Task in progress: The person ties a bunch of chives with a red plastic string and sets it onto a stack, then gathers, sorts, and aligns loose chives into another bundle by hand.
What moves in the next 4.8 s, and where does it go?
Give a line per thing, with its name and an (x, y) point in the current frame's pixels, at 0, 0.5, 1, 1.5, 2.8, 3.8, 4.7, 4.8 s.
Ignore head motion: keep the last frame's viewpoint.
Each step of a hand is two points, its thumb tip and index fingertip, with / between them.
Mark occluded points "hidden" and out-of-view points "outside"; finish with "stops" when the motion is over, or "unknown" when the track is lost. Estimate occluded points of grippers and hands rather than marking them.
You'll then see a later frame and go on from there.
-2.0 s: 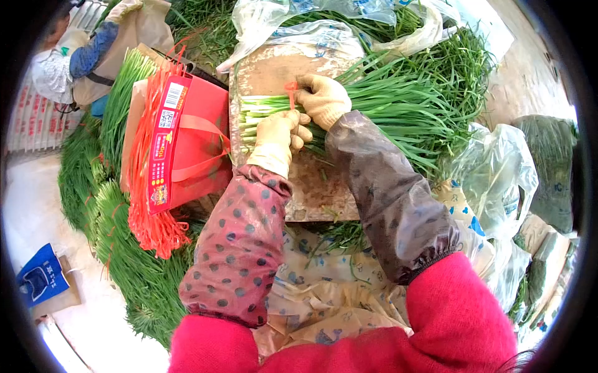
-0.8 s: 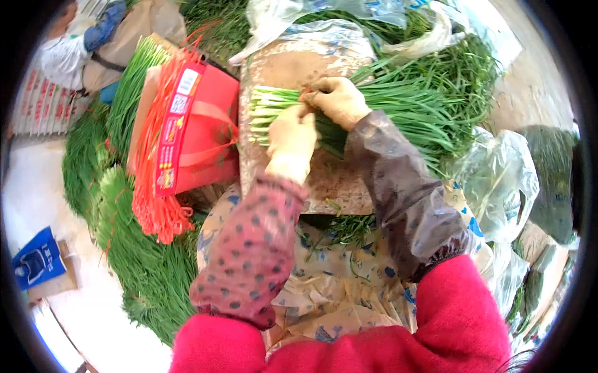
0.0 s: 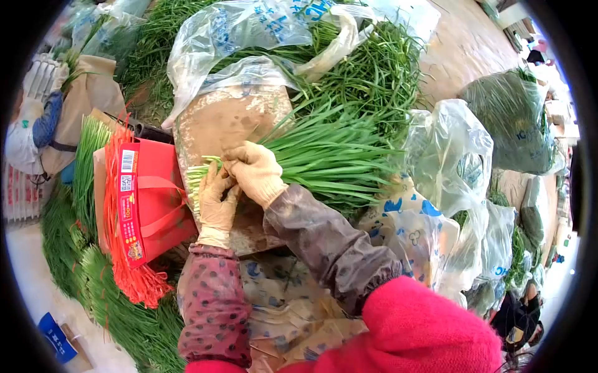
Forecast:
thick bunch of green chives: (292, 164) (275, 172) (273, 159) (263, 174) (283, 155) (278, 165) (286, 179) (279, 172)
red plastic string: (234, 166) (237, 178) hidden hidden (236, 190) (262, 195) (266, 200) (262, 200)
left hand: (239, 188)/(235, 175) (247, 186)/(244, 182) (218, 197)/(218, 193) (252, 212)/(242, 205) (251, 211)/(221, 175) (257, 212)/(230, 162) (241, 223)/(203, 188) (241, 224)/(203, 189)
right hand: (226, 162)/(224, 161) (325, 183)/(299, 132) (344, 137)/(287, 102) (239, 160)/(207, 165) (221, 173)/(224, 171) (285, 230)/(282, 218) (245, 267)/(245, 264) (272, 295)/(271, 289)

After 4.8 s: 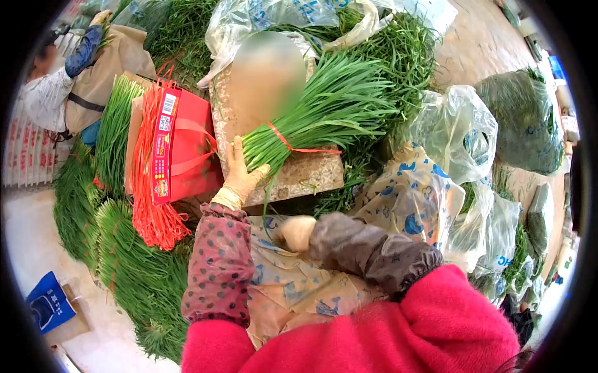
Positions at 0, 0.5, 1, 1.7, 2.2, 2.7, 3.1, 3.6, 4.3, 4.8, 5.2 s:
thick bunch of green chives: (308, 119) (306, 121) (297, 117) (321, 113) (330, 119) (330, 119) (350, 109) (340, 109) (256, 270) (315, 302) outside
red plastic string: (289, 148) (290, 148) (286, 146) (289, 147) (293, 151) (293, 151) (300, 147) (310, 142) (285, 246) (338, 296) outside
left hand: (266, 170)/(235, 136) (270, 169)/(233, 134) (273, 170)/(237, 135) (270, 174)/(237, 136) (243, 198)/(204, 170) (256, 212)/(230, 177) (314, 160)/(302, 95) (316, 99)/(305, 98) (245, 193)/(268, 171) (306, 234)/(336, 217) (130, 339)/(123, 315)
right hand: (287, 246)/(286, 241) (327, 126)/(323, 111) (312, 142)/(307, 136) (450, 197)/(448, 187) (402, 243)/(401, 240) (407, 259)/(406, 255) (404, 259)/(399, 256) (406, 259)/(401, 253) (406, 223)/(400, 216) (409, 256)/(373, 237) (267, 26)/(247, 8)

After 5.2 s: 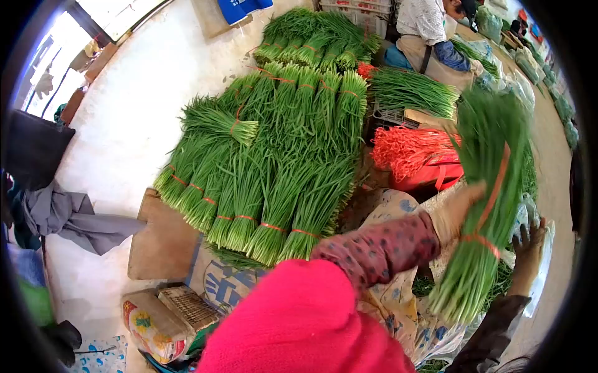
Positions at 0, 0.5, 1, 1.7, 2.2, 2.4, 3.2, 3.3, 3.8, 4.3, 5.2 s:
thick bunch of green chives: (486, 210) (250, 53) (233, 108) (224, 104) (226, 113) stops
red plastic string: (478, 238) (247, 51) (246, 101) (246, 91) (295, 91) (295, 91) hidden hidden hidden hidden hidden
red plastic string: hidden hidden hidden hidden hidden (396, 129) (394, 120) (395, 120) (481, 220) (453, 220) (462, 241)
left hand: (482, 181)/(497, 188) (220, 41)/(231, 40) (239, 119)/(226, 113) (252, 118)/(254, 103) (387, 118)/(391, 116) (399, 131)/(398, 127) (405, 108)/(400, 103) (413, 103)/(408, 98) (499, 210)/(501, 211) (463, 220)/(461, 222) (477, 224)/(480, 223)
right hand: (542, 233)/(538, 219) (468, 268)/(462, 272) (436, 254)/(434, 256) (427, 268)/(424, 270) (420, 296)/(420, 294) (420, 300)/(419, 298) (426, 302)/(425, 298) (428, 303)/(426, 299) (426, 303)/(424, 298) (508, 264)/(510, 260) (507, 250)/(510, 250)

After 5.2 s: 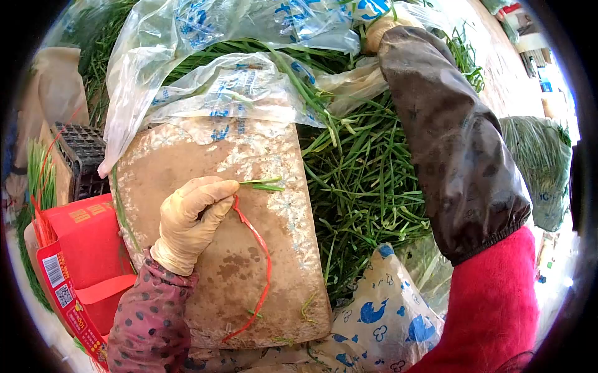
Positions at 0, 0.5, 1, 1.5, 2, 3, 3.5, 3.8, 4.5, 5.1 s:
red plastic string: (266, 256) (273, 257) (276, 257) (277, 263) (282, 262) (195, 346) stops
handful of loose chives: hidden hidden hidden (327, 56) hidden outside hidden hidden hidden hidden
left hand: (229, 200)/(231, 185) (229, 196)/(230, 183) (228, 197)/(229, 182) (224, 192)/(226, 181) (215, 207)/(225, 195) outside unknown
right hand: (368, 38)/(372, 29) (366, 38)/(370, 29) (361, 30)/(365, 21) (331, 34)/(344, 26) unknown

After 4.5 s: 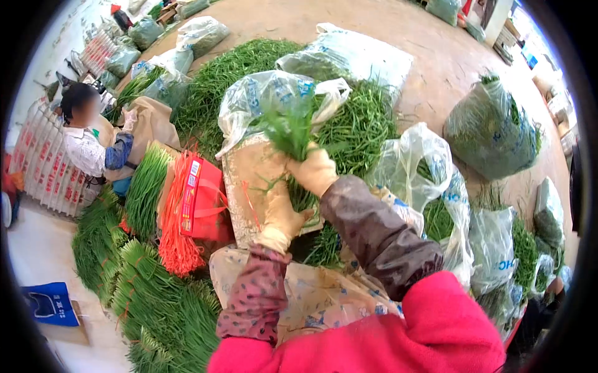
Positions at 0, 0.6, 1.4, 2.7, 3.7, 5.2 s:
handful of loose chives: (299, 154) (324, 263) (305, 243) (308, 306) (280, 282) (291, 306)
left hand: (308, 209)/(284, 176) (339, 259)/(339, 235) (314, 277)/(315, 260) (300, 341)/(306, 308) (283, 320)/(270, 292) (288, 342)/(288, 315)
right hand: (285, 158)/(294, 150) (317, 274)/(310, 261) (353, 247)/(309, 227) (310, 281)/(301, 267) (324, 293)/(320, 269) (363, 205)/(362, 195)

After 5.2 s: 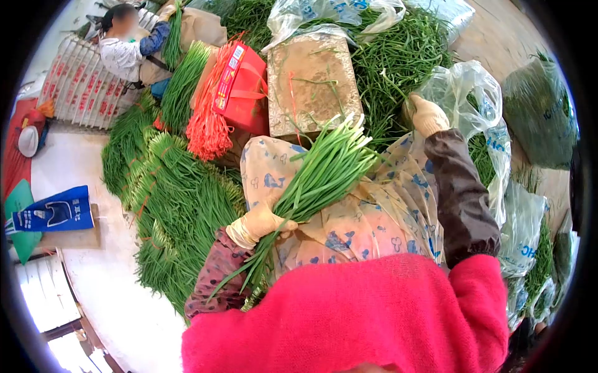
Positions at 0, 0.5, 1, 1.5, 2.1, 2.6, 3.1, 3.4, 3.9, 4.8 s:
handful of loose chives: (313, 185) (313, 185) (325, 176) (324, 192) (314, 176) (304, 169) (305, 164) (304, 173) (303, 163) (319, 157)
left hand: (299, 229)/(306, 199) (310, 213)/(312, 172) (301, 213)/(308, 170) (283, 211)/(315, 182) (276, 217)/(292, 184) (278, 215)/(277, 175) (292, 217)/(293, 193) (282, 227)/(288, 214) (286, 223)/(301, 212) (307, 218)/(325, 203)
right hand: (408, 106)/(408, 96) (316, 183)/(302, 174) (397, 90)/(391, 89) (315, 163)/(322, 144) (374, 138)/(378, 131) (393, 146)/(395, 134) (376, 120)/(371, 113) (387, 118)/(387, 89) (402, 75)/(397, 72) (401, 84)/(386, 75)

